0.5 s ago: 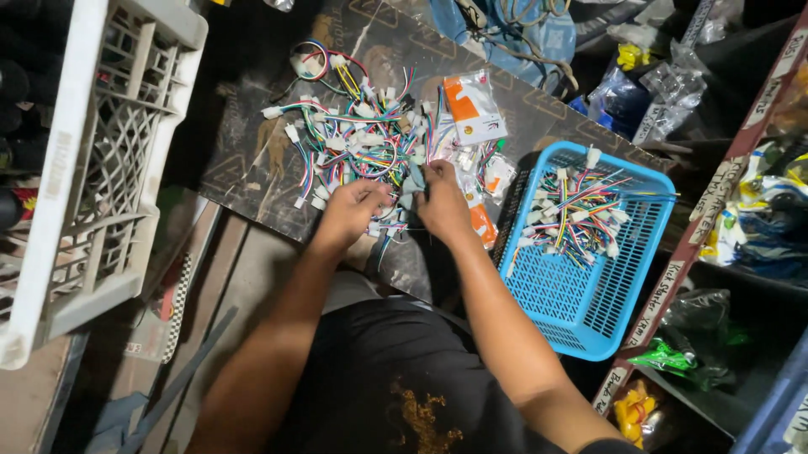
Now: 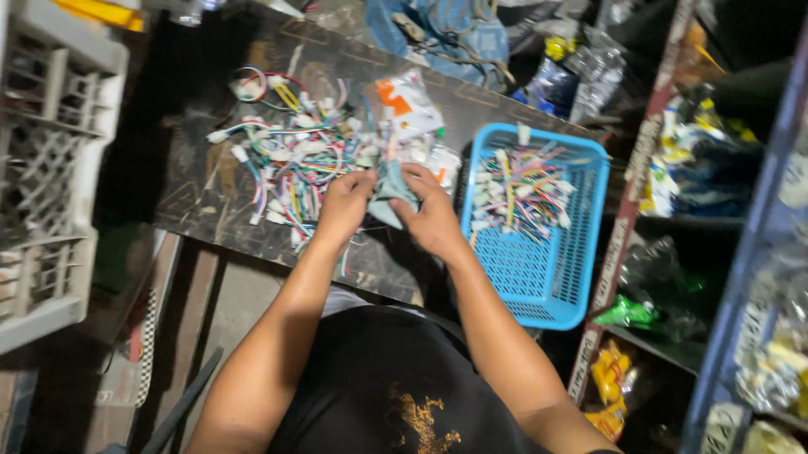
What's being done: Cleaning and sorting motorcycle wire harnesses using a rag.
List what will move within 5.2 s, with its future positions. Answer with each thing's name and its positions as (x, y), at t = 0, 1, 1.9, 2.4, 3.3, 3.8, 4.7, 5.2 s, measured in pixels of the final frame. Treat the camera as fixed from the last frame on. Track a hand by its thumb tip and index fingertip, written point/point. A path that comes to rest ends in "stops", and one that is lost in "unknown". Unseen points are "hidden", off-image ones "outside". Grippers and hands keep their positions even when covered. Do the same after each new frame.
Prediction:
grey-green rag: (390, 194) (534, 205) (525, 221) (475, 183) (463, 163) (478, 172) (456, 190) (477, 208)
multicolored wire harness with white connectors: hidden (505, 255) (549, 265) (490, 225) (457, 194) (453, 190) (444, 172) (469, 186)
left hand: (372, 179)/(378, 180) (491, 232)/(496, 240) (532, 265)/(520, 284) (474, 221)/(471, 242) (446, 187)/(439, 217) (447, 201)/(454, 207) (438, 187)/(435, 177) (468, 199)/(460, 190)
right hand: (393, 205)/(392, 176) (565, 222)/(557, 200) (557, 225)/(532, 246) (489, 200)/(481, 211) (473, 181)/(462, 178) (496, 173)/(488, 187) (449, 185)/(452, 190) (496, 200)/(483, 198)

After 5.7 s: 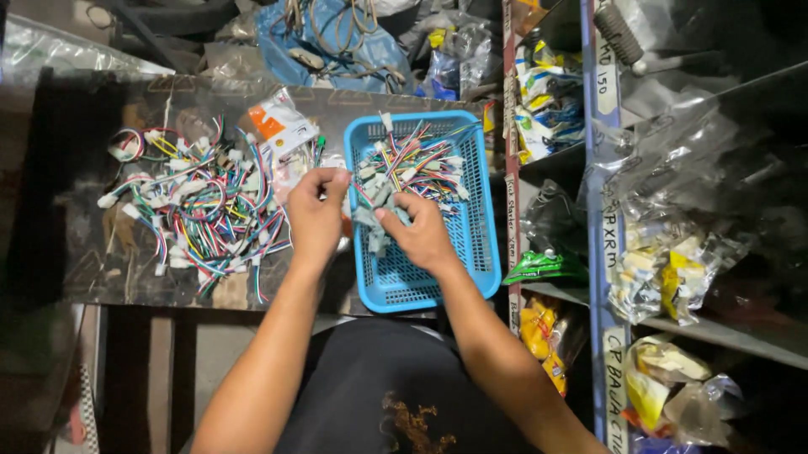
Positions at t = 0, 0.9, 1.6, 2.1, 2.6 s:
grey-green rag: (379, 214) (374, 205) (387, 217) (305, 225) (283, 235)
multicolored wire harness with white connectors: (359, 190) (282, 129) (393, 158) hidden hidden
left hand: (345, 180)/(345, 177) (269, 128)/(268, 133) (365, 198)/(376, 196) (272, 222)/(287, 217) (271, 227)/(277, 207)
right hand: (375, 212)/(387, 222) (383, 186)/(380, 181) (396, 191)/(404, 173) (293, 198)/(296, 188) (273, 213)/(282, 198)

